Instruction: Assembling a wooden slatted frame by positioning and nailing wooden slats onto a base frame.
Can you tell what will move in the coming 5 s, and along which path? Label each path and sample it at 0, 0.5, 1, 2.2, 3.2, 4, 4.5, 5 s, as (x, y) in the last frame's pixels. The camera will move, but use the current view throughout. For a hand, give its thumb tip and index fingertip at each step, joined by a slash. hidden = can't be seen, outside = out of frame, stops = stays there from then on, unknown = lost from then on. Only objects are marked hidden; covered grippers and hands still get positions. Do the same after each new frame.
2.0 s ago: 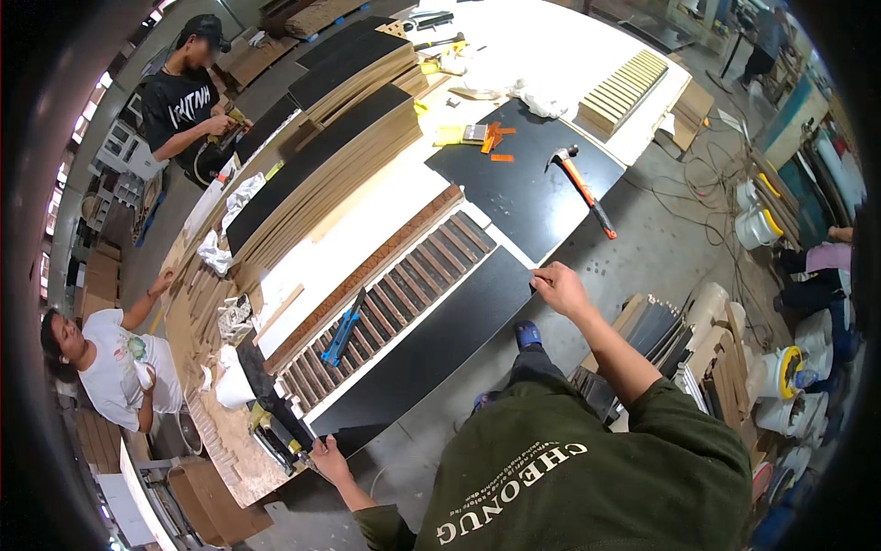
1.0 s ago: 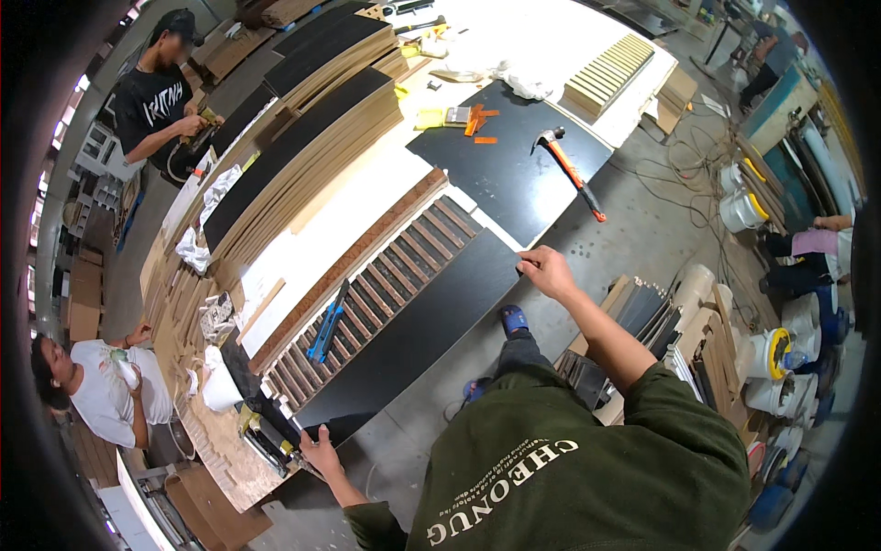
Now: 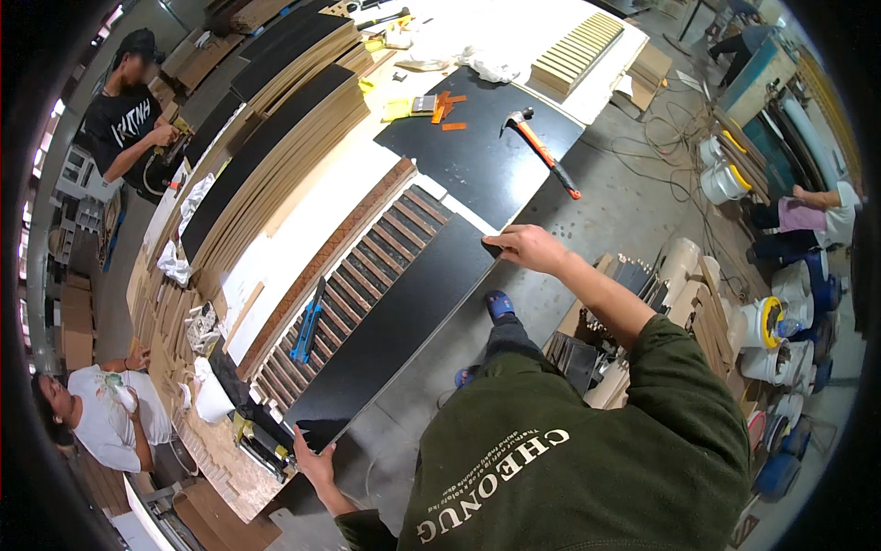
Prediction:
long black panel with wooden slats: (401, 324) (399, 324) (395, 324) (451, 293) (447, 281) (443, 281) (431, 287) (410, 309)
left hand: (333, 449)/(294, 426) (310, 431)/(298, 429) (301, 426)/(283, 428) (446, 259)/(432, 232) (479, 287)/(451, 242) unknown
right hand: (507, 257)/(488, 239) (497, 247)/(497, 244) (498, 259)/(494, 251) (486, 275)/(488, 260) (492, 276)/(491, 269) (494, 278)/(491, 267) (496, 281)/(492, 260) (491, 275)/(494, 257)

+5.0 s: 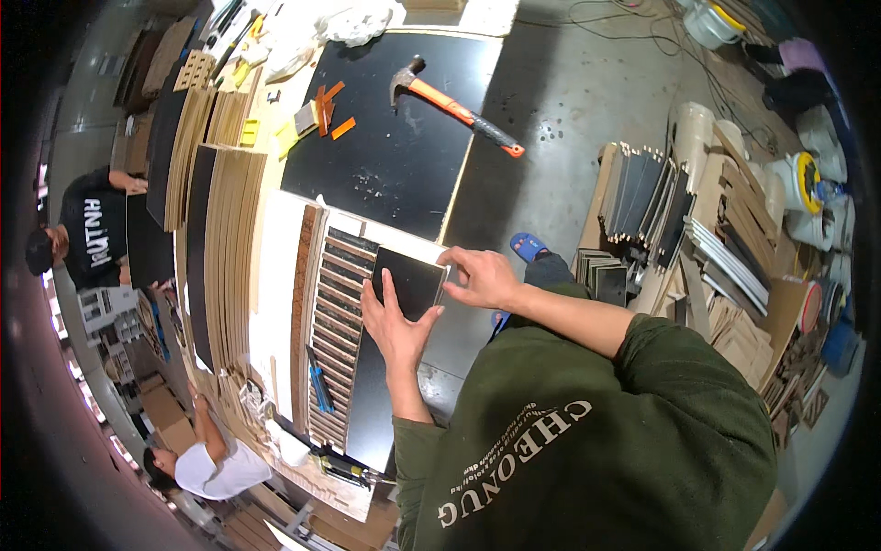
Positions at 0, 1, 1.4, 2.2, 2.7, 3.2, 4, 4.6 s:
long black panel with wooden slats: (380, 361) (379, 368) (377, 368) (387, 354) (399, 348) (394, 349) (388, 355) (385, 343)
left hand: (439, 312)/(386, 269) (431, 310)/(380, 270) (430, 312)/(379, 271) (365, 408)/(340, 419) (369, 444)/(360, 455) (362, 445)/(356, 454) stops
right hand: (450, 286)/(446, 263) (448, 280)/(443, 264) (446, 281)/(444, 266) (446, 275)/(440, 261) (457, 269)/(453, 258) (459, 262)/(452, 257) (454, 282)/(448, 263) (450, 292)/(450, 287)

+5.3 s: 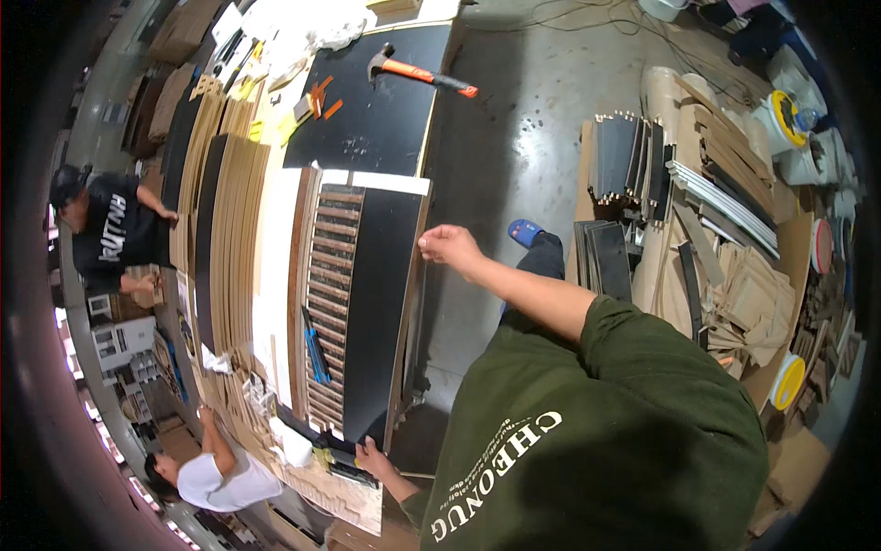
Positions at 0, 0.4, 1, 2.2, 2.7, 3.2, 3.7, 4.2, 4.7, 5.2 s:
long black panel with wooden slats: (377, 315) (392, 306) (388, 311) (393, 324) (389, 320) (389, 314) (389, 304) (376, 262) (373, 246) (379, 238)
left hand: (367, 437)/(359, 441) (401, 437)/(360, 439) (398, 439)/(386, 440) (386, 437)/(387, 438) (385, 439)/(386, 439) (380, 437)/(374, 439) (417, 297)/(365, 281) (423, 302)/(364, 258) (421, 300)/(363, 257) (422, 286)/(358, 247)
right hand: (420, 241)/(422, 242) (438, 250)/(439, 244) (438, 156)/(437, 143) (418, 174)/(422, 164) (415, 179)/(422, 169) (417, 180)/(427, 172) (422, 198)/(420, 192) (433, 189)/(424, 187) (422, 199)/(413, 188) (437, 215)/(418, 195)

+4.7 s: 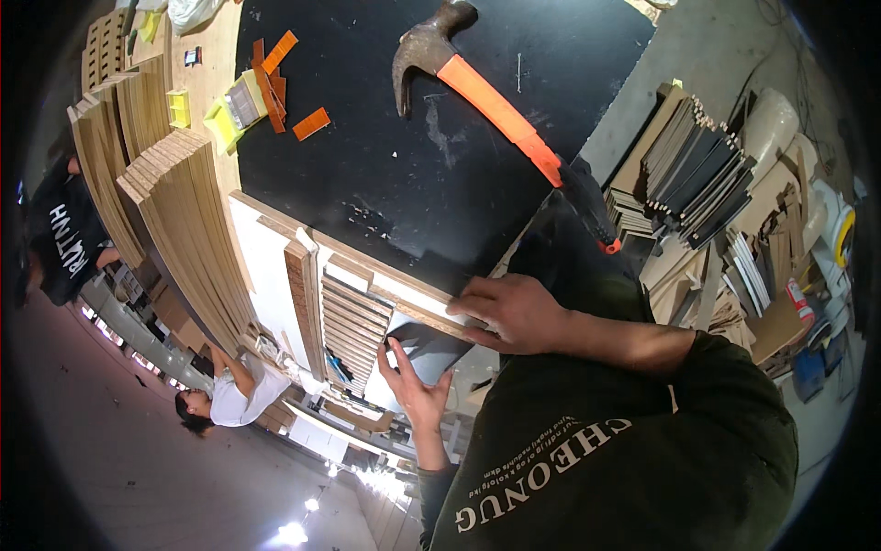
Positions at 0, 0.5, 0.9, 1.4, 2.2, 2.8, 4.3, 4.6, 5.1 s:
long black panel with wooden slats: (412, 372) (420, 365) (422, 373) (424, 376) (425, 377) (394, 393) (411, 341) stops
yellow pneumatic nail gun: (358, 406) (358, 406) (358, 406) (358, 406) (358, 406) (358, 406) (358, 416) (369, 452) (379, 389)
left hand: (449, 374)/(390, 339) (452, 368)/(383, 333) (449, 363)/(382, 331) (444, 359)/(381, 330) (443, 358)/(381, 327) (461, 344)/(394, 316) (366, 414)/(364, 407) (376, 449)/(374, 441) (395, 386)/(390, 377)
right hand: (473, 334)/(462, 310) (486, 344)/(468, 319) (478, 337)/(468, 324) (474, 336)/(468, 324) (473, 335)/(467, 325) (477, 322)/(476, 300) (473, 284)/(484, 249) (454, 290)/(433, 234) (447, 307)/(419, 254)

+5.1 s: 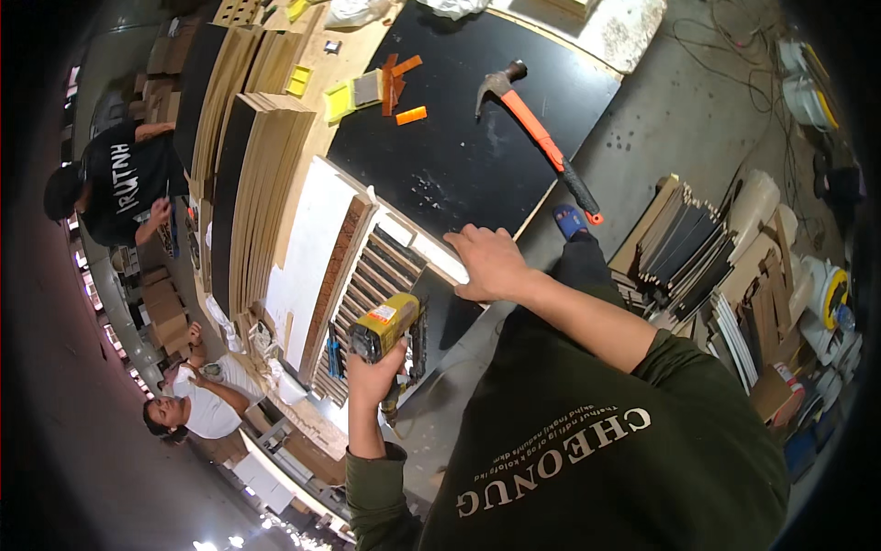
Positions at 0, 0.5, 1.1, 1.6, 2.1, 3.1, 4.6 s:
yellow pneumatic nail gun: (390, 335) (389, 317) (387, 316) (385, 315) (433, 351) (444, 353) (335, 429)
left hand: (403, 342)/(399, 338) (400, 326)/(395, 318) unknown
right hand: (465, 286)/(453, 237) (462, 291)/(450, 245) (462, 292)/(450, 245) (462, 291)/(451, 244) (454, 294)/(448, 249) (457, 294)/(448, 249) (525, 273)/(525, 254)

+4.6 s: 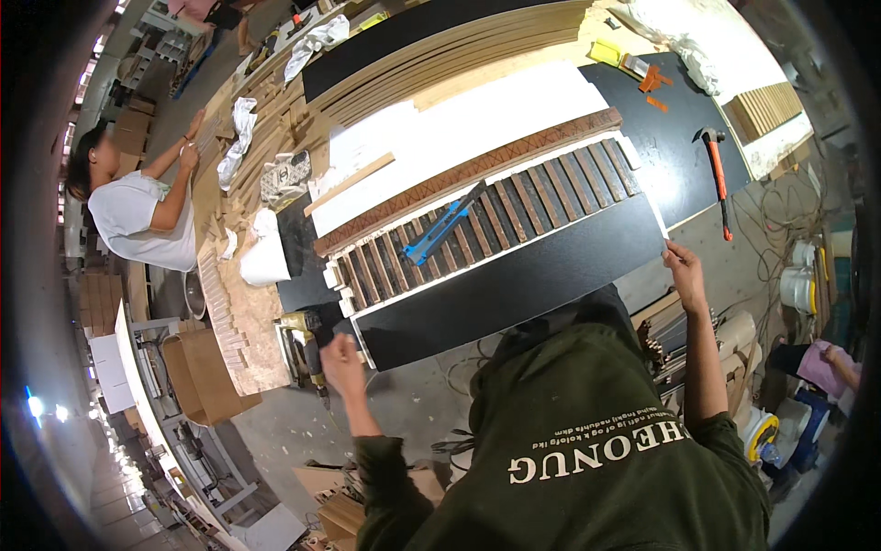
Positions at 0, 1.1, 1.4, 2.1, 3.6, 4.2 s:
long black panel with wooden slats: (516, 285) (594, 274) (611, 258) (618, 244) (783, 228) (752, 199)
orange-handled claw hammer: (717, 176) (717, 176) (717, 176) (717, 176) (696, 152) (650, 264)
left hand: (350, 340)/(340, 337) (328, 333)/(344, 343) (315, 325)/(329, 334) (303, 328)/(319, 330) (673, 214)/(656, 192) (638, 244)/(625, 246)
right hand: (666, 253)/(663, 243) (657, 221)/(662, 205) (648, 210)/(656, 191) (647, 213)/(657, 194) (696, 229)/(692, 214) (653, 235)/(641, 200)

